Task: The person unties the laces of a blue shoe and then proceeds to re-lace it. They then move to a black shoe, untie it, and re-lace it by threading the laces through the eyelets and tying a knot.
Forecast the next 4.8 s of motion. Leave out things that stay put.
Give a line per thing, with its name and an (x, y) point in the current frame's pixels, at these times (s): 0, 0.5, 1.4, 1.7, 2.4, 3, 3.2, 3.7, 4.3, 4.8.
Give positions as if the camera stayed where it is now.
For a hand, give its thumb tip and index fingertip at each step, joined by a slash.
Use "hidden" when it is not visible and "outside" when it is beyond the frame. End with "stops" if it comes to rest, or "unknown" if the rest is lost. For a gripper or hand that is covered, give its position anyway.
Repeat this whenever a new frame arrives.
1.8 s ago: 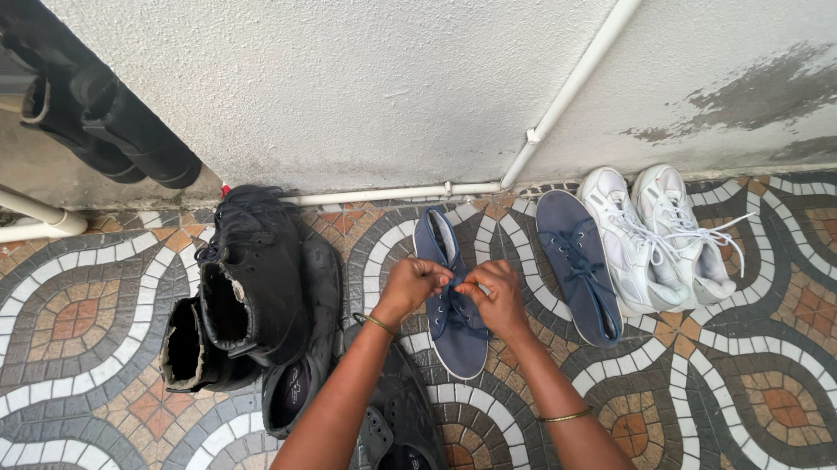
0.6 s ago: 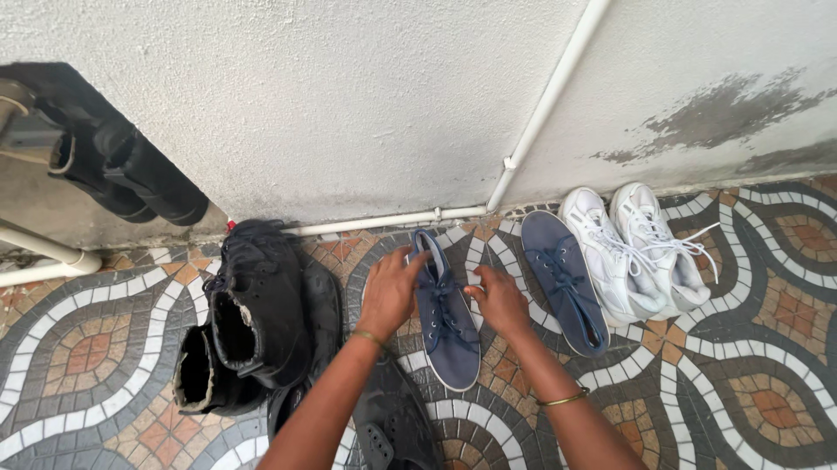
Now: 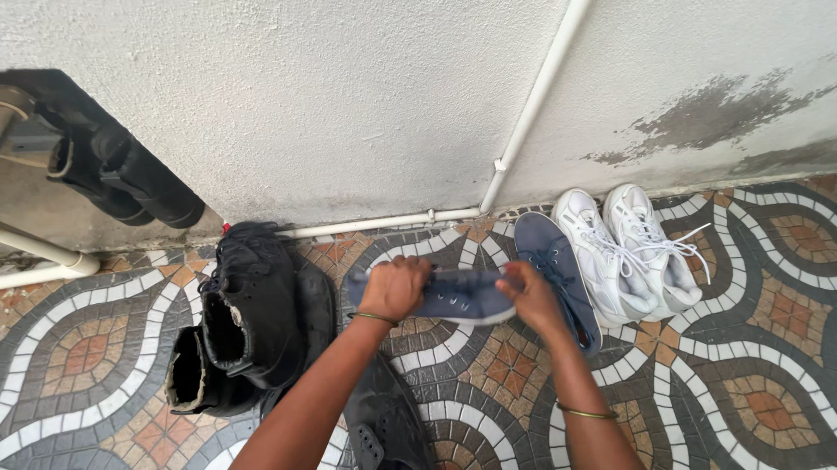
blue canvas shoe: (438, 295) (445, 292) (501, 286) (505, 296) stops
blue canvas shoe: (558, 278) (557, 283) (545, 266) (552, 290) stops
black low-top shoe: (386, 424) (386, 424) (386, 424) (385, 412) (370, 298) (383, 287) (380, 298) (341, 379) stops
black shoelace: hidden hidden hidden hidden hidden hidden (394, 283) (391, 207) (396, 206) (365, 138)
left hand: (416, 282)/(420, 275) (485, 325)/(423, 275) (493, 284)/(471, 264) (420, 283)/(409, 269) (390, 319)/(364, 291) (389, 322)/(368, 305) (380, 292)/(366, 279) (325, 177)/(345, 178) (384, 190)/(389, 206) (230, 87)/(264, 126)
right hand: (499, 282)/(508, 265) (543, 316)/(578, 278) (534, 286)/(548, 256) (408, 462)/(386, 400) (413, 293)/(408, 276) (393, 316)/(391, 314) (394, 278)/(393, 274) (438, 225)/(435, 215) (401, 213)/(404, 209) (433, 183)/(430, 201)

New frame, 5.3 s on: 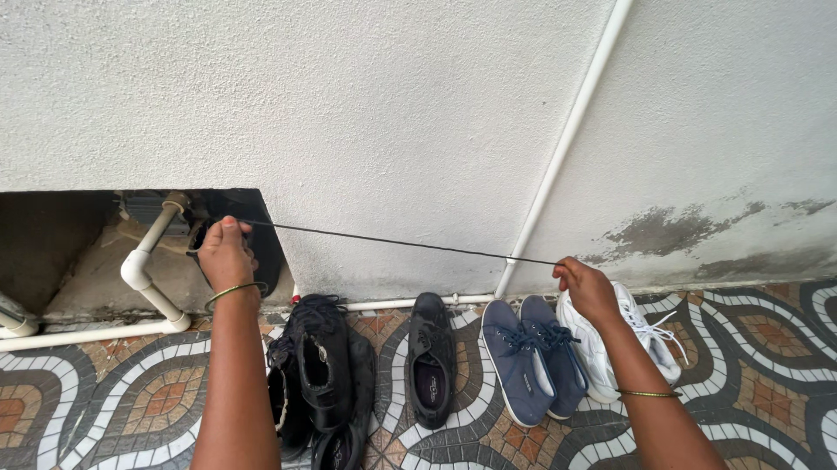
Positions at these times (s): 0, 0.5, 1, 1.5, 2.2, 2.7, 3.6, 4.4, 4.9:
black low-top shoe: (430, 360) (430, 360) (430, 360) (430, 360) (448, 348) (449, 342) (443, 329) stops
black shoelace: (399, 243) (456, 289) (467, 337) (471, 357) (478, 391) (489, 338) stops
left hand: (233, 218)/(248, 230) (463, 282)/(462, 287) (450, 287)/(449, 294) (451, 304)/(447, 318) (460, 375)/(448, 367) (447, 360)/(452, 363) (452, 343)/(455, 336) (454, 347)/(458, 344) (461, 347)/(460, 341)
right hand: (559, 271)/(556, 277) (463, 281)/(455, 275) (495, 293)/(494, 273) (491, 295)/(487, 293) (475, 370)/(475, 369) (469, 353)/(468, 349) (461, 334)/(460, 334) (464, 341)/(466, 342) (468, 341)/(466, 328)

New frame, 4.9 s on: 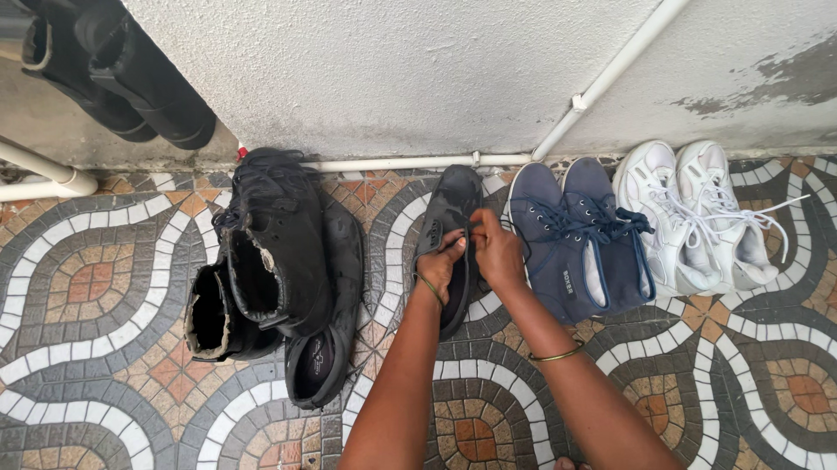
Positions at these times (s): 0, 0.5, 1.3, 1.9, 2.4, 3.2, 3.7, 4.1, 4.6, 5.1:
black low-top shoe: (446, 245) (444, 245) (456, 292) (456, 295) (460, 297) (457, 297) (459, 300) (461, 305) (448, 260) (454, 257)
black shoelace: (507, 231) (488, 267) (510, 283) (515, 289) (518, 290) (495, 303) (557, 184) (496, 270) (483, 278) (477, 283)
left hand: (465, 241)/(464, 232) (441, 242)/(449, 240) (443, 301)/(440, 288) (432, 265)/(429, 252) (448, 280)/(445, 257) (447, 297)/(448, 269) (449, 301)/(453, 271) (461, 293)/(452, 270) (454, 229)/(458, 215) (456, 263)/(446, 246)
right hand: (477, 235)/(475, 218) (453, 224)/(447, 220) (455, 276)/(451, 274) (450, 266)/(450, 267) (461, 266)/(465, 259) (459, 265)/(459, 262) outside/(705, 15) (521, 216)/(523, 207) (494, 239)/(493, 234) (483, 251)/(484, 246)

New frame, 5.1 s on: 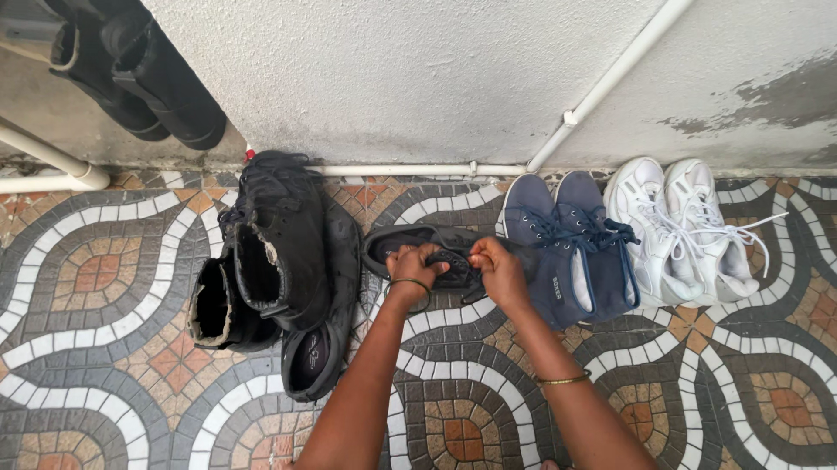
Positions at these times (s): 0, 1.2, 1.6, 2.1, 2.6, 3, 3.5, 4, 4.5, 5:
black shoelace: (468, 285) (462, 288) (458, 285) (459, 259) (439, 288) (435, 281) (432, 275) (443, 264) (443, 269) (445, 273)
left hand: (449, 265)/(439, 249) (451, 261)/(437, 248) (449, 258)/(437, 247) (443, 249)/(433, 240) (442, 248)/(433, 239) (443, 247)/(434, 237) (442, 245)/(432, 234) (444, 248)/(433, 235) (430, 243)/(419, 215) (451, 233)/(447, 226)
right hand: (475, 254)/(476, 249) (462, 254)/(458, 249) (456, 265)/(462, 251) (550, 212)/(547, 205) (452, 286)/(450, 279) (461, 264)/(466, 264) (486, 295)/(477, 296) (561, 264)/(542, 244) (465, 256)/(468, 244) (466, 251)/(465, 247)

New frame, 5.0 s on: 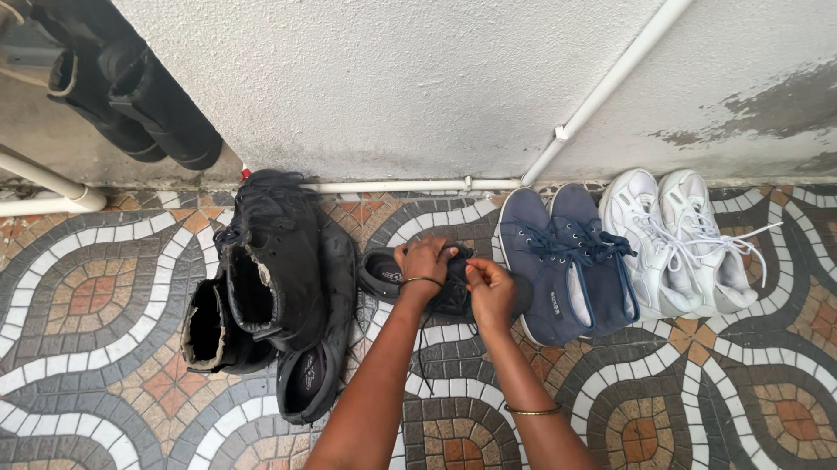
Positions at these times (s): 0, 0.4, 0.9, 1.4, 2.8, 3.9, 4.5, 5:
black shoelace: (447, 290) (448, 294) (445, 292) (449, 283) (467, 263) (473, 254) (443, 291) (443, 291)
left hand: (453, 250)/(449, 243) (453, 249)/(446, 239) (454, 251)/(447, 242) (454, 260)/(463, 254) (446, 268)/(445, 250) (442, 269)/(439, 264) (444, 296)/(439, 282) (444, 298)/(441, 291)
right hand: (469, 268)/(468, 264) (472, 266)/(477, 268) (466, 261)/(472, 265) (477, 259)/(481, 258) (542, 226)/(555, 209) (536, 177)/(530, 171) (473, 280)/(463, 271) (458, 276)/(459, 273)

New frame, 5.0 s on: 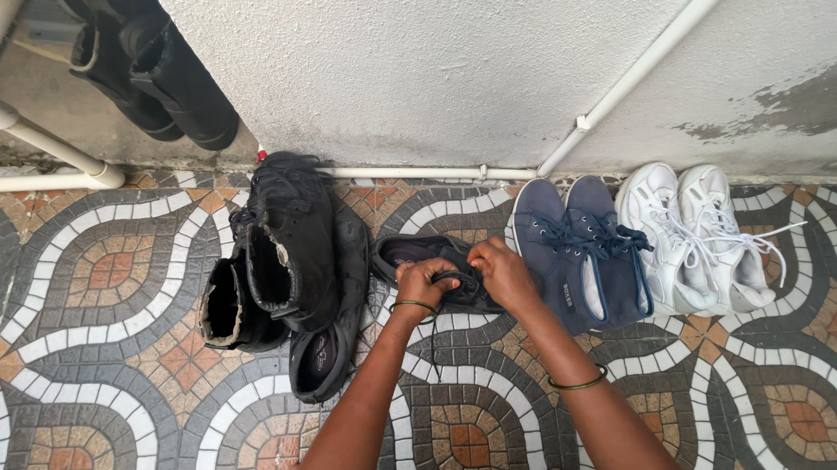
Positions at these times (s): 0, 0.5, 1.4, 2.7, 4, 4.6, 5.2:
black shoelace: (456, 277) (454, 278) (454, 277) (439, 317) (437, 314) (468, 278) (460, 301)
left hand: (458, 284)/(454, 277) (459, 284)/(455, 278) (458, 282)/(455, 274) (451, 269)/(451, 267) (441, 276)/(446, 264) (441, 261)/(447, 241) (456, 251)/(461, 253)
right hand: (472, 262)/(473, 259) (473, 261)/(471, 261) (466, 267)/(467, 264) (388, 400)/(390, 397) (455, 299)/(458, 292) (535, 247)/(526, 231) (509, 260)/(499, 256)

